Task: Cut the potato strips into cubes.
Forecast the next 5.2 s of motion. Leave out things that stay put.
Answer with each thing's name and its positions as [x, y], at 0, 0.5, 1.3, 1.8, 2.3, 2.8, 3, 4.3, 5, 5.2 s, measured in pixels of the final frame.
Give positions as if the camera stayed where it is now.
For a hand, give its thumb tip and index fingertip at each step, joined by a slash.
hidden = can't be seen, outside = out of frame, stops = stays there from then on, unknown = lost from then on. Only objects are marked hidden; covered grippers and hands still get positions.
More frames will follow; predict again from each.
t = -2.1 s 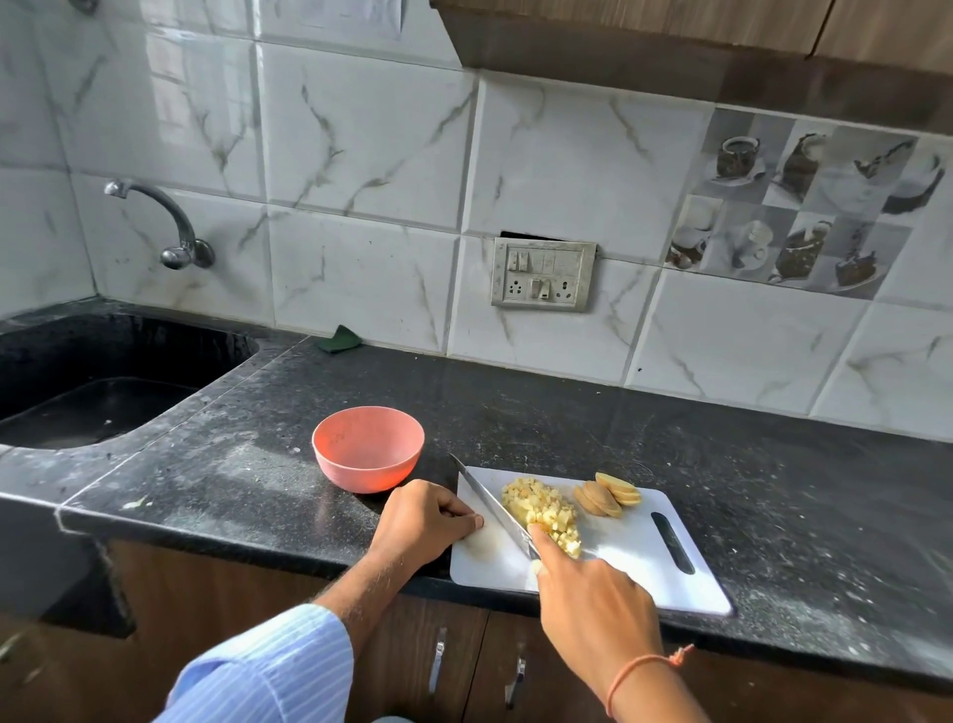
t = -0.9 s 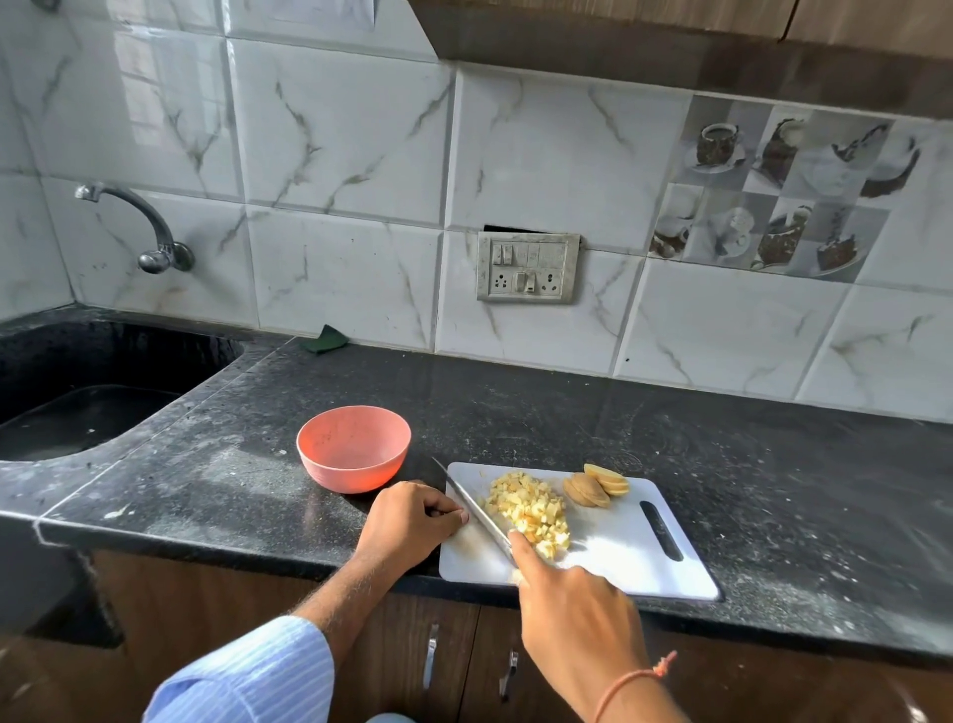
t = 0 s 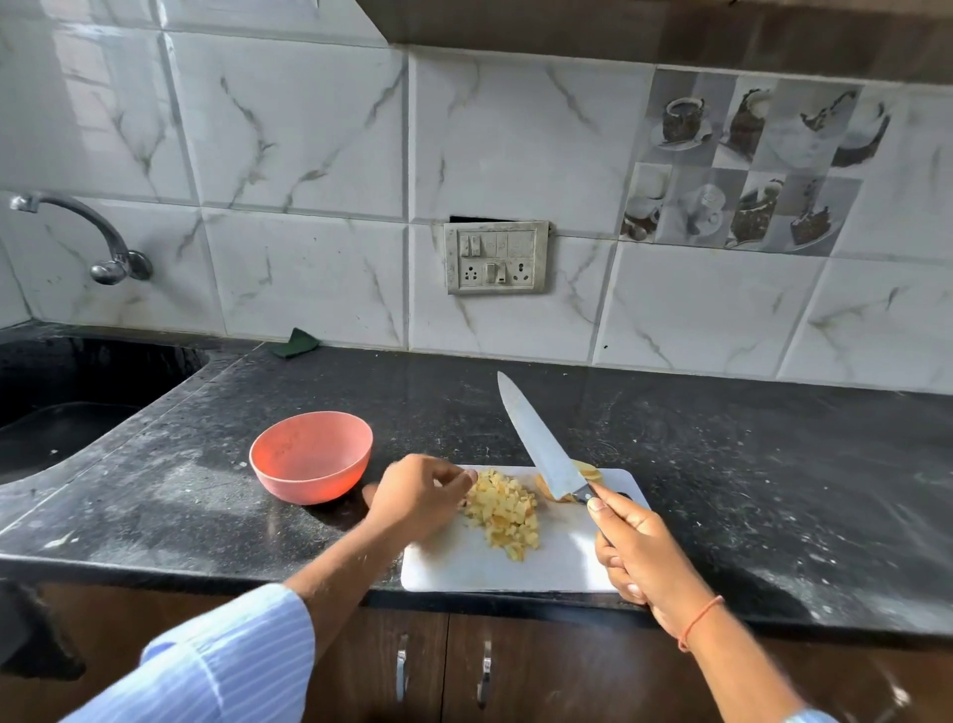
chef's knife with black handle: [551, 456] [553, 451] [551, 454] [493, 495] [457, 513] [457, 522] [483, 510] [614, 432] stops
small potato slice: [558, 484] [558, 484] [558, 484] [558, 484] [558, 484] [558, 484] [558, 484] [559, 478] [548, 468] [482, 487]
left hand: [480, 471]/[480, 484] [509, 525]/[513, 504] [454, 487]/[448, 494] [439, 519]/[435, 521] [442, 520]/[434, 524] [442, 517]/[437, 519] [438, 519]/[436, 523] [566, 491]/[573, 465] [554, 482]/[552, 468] [495, 503]/[487, 471]
right hand: [591, 503]/[581, 478] [594, 501]/[585, 477] [592, 500]/[585, 476] [533, 524]/[521, 494] [488, 546]/[490, 492] [491, 572]/[486, 501] [521, 535]/[512, 496] [641, 491]/[648, 461] stops

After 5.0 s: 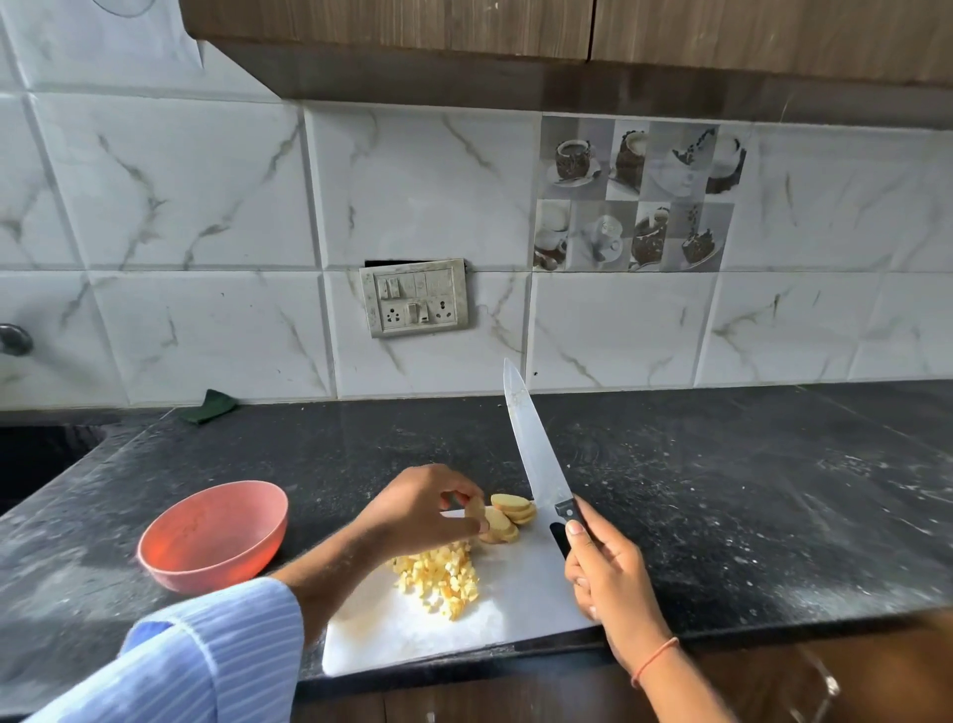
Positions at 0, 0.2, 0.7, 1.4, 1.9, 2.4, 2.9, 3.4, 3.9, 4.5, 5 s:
chef's knife with black handle: [542, 465] [539, 466] [497, 484] [391, 582] [380, 575] [372, 582] [365, 575] [364, 567] [362, 581] [353, 582] [360, 590]
small potato slice: [475, 511] [407, 543] [346, 596] [354, 588] stops
left hand: [484, 525]/[480, 511] [423, 558]/[414, 523] [356, 614]/[351, 555] [365, 600]/[357, 564] [353, 591]/[355, 572] [352, 586]/[352, 590] [352, 589]/[352, 588] [352, 588]/[347, 600] [348, 591]/[347, 601] stops
right hand: [572, 522]/[574, 491] [567, 525]/[568, 493] [540, 543]/[532, 509] [425, 615]/[428, 558] [410, 607]/[421, 550] [401, 614]/[410, 551] [398, 632]/[398, 555] [396, 613]/[408, 544] [394, 631]/[396, 558] [388, 630]/[390, 554] [394, 645]/[397, 567]

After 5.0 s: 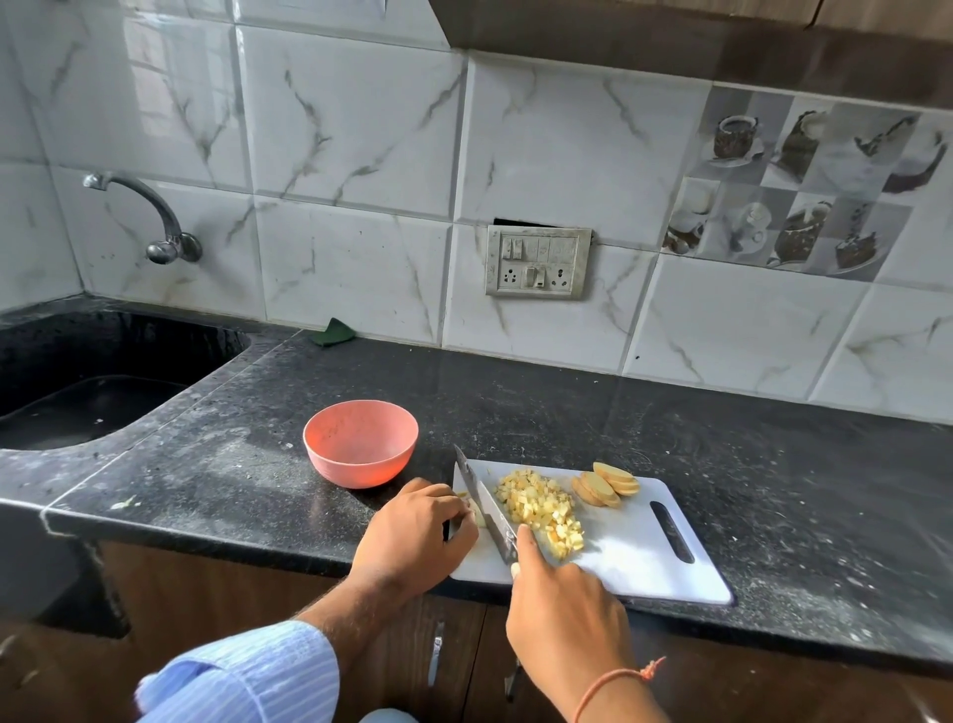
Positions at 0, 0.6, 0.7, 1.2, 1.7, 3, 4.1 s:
chef's knife with black handle: [490, 513] [484, 510] [482, 511] [490, 520] [537, 470] [583, 443] [581, 443]
left hand: [470, 511]/[461, 526] [468, 511]/[450, 536] [468, 511]/[451, 537] [471, 512]/[454, 534] [469, 514]/[469, 514] [498, 471]/[504, 473] [487, 523]/[483, 510]
right hand: [518, 565]/[523, 502] [509, 561]/[518, 495] [508, 567]/[514, 499] [517, 571]/[521, 510] [571, 512]/[564, 486] [613, 500]/[611, 474] [612, 501]/[610, 474]

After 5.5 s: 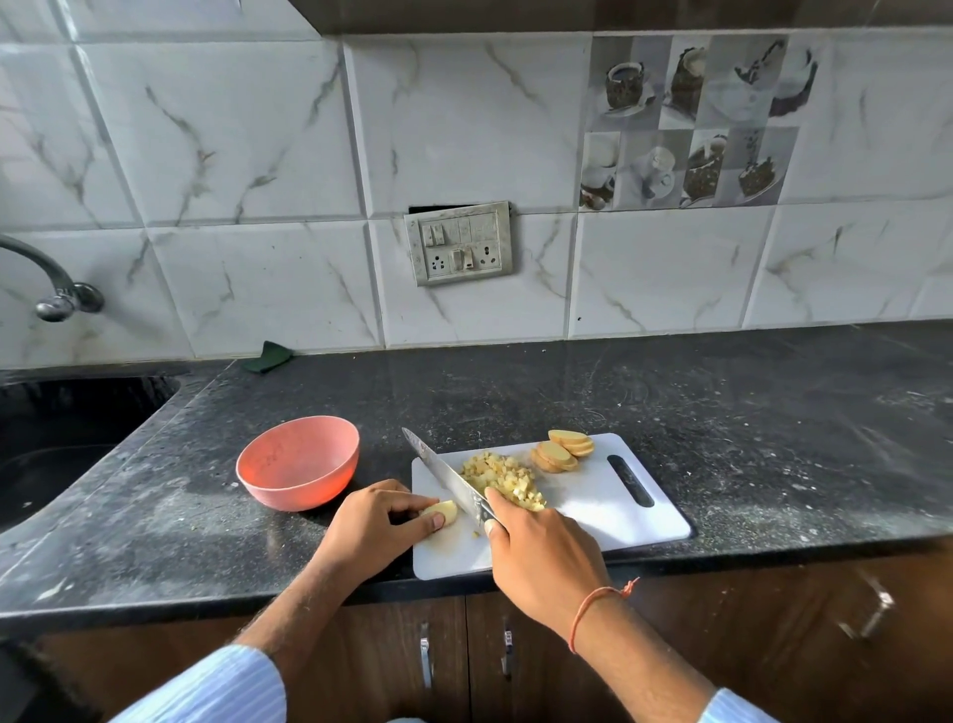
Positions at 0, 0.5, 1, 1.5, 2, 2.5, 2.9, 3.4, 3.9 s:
chef's knife with black handle: [459, 487] [451, 492] [452, 502] [454, 501] [451, 494] [447, 500] [447, 497] [448, 500] [438, 497]
right hand: [491, 511]/[489, 473] [479, 536]/[479, 484] [499, 547]/[485, 486] [512, 542]/[489, 484] [485, 530]/[482, 478] [495, 548]/[477, 487] [505, 550]/[480, 492] [482, 532]/[478, 481] [471, 539]/[464, 483]

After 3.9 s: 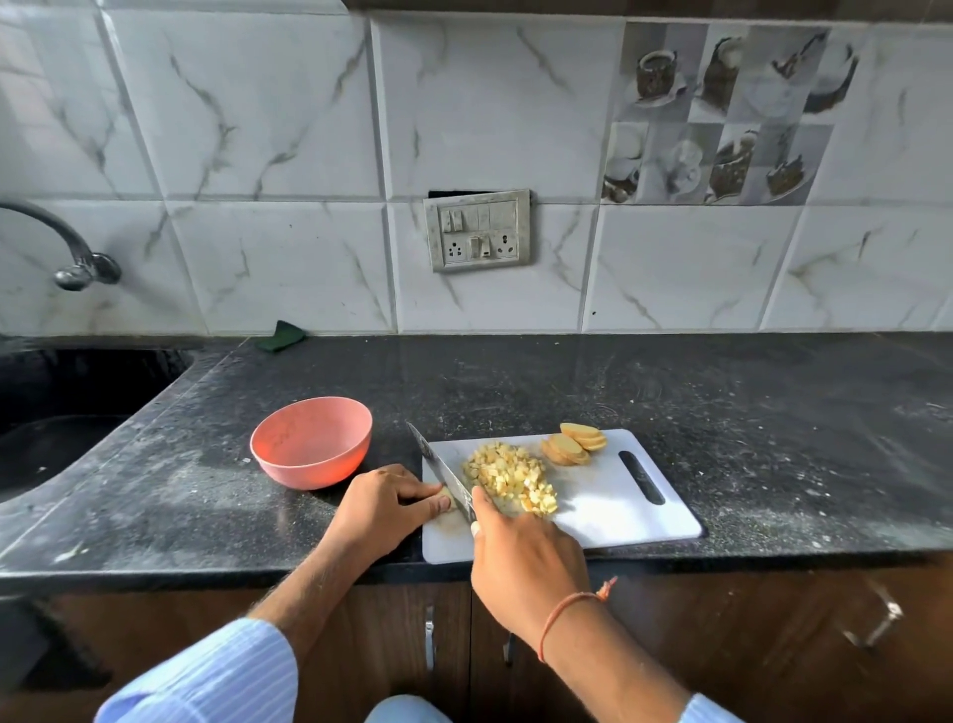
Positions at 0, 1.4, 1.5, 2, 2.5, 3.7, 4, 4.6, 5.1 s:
chef's knife with black handle: [451, 483] [451, 494] [442, 485] [461, 500] [551, 415] [618, 389] stops
left hand: [448, 502]/[442, 487] [442, 502]/[438, 493] [442, 502]/[439, 494] [444, 502]/[441, 495] [447, 499]/[449, 498] [590, 464]/[557, 437] [572, 456]/[559, 438] [562, 446]/[557, 432] [580, 467]/[558, 446]
right hand: [482, 527]/[477, 471] [487, 544]/[479, 481] [486, 543]/[469, 473] [498, 538]/[495, 483] [600, 465]/[591, 429] [643, 444]/[642, 416] stops

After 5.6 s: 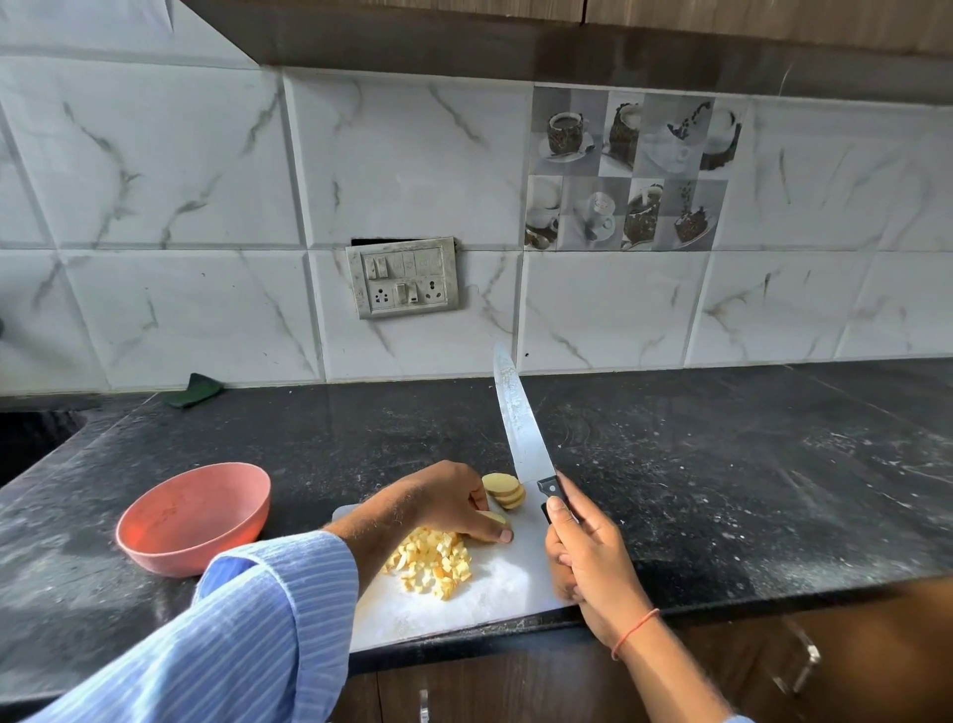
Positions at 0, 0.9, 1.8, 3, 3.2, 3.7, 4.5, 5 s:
chef's knife with black handle: [527, 443] [501, 451] [399, 563] [364, 557] [358, 546] [367, 548] [361, 564] [353, 555]
round potato slice: [491, 520] [311, 529] [353, 557] [347, 564] stops
left hand: [509, 535]/[475, 515] [296, 492]/[345, 528] [355, 555]/[350, 529] [362, 581]/[341, 550] [364, 577]/[343, 546] [361, 577]/[341, 541] [357, 581]/[340, 547] [355, 582]/[337, 553]
right hand: [552, 502]/[558, 469] [531, 508]/[531, 477] [436, 587]/[436, 534] [400, 590]/[396, 533] [390, 585]/[390, 531] [406, 585]/[407, 523] [395, 597]/[396, 537] [393, 593]/[391, 530]

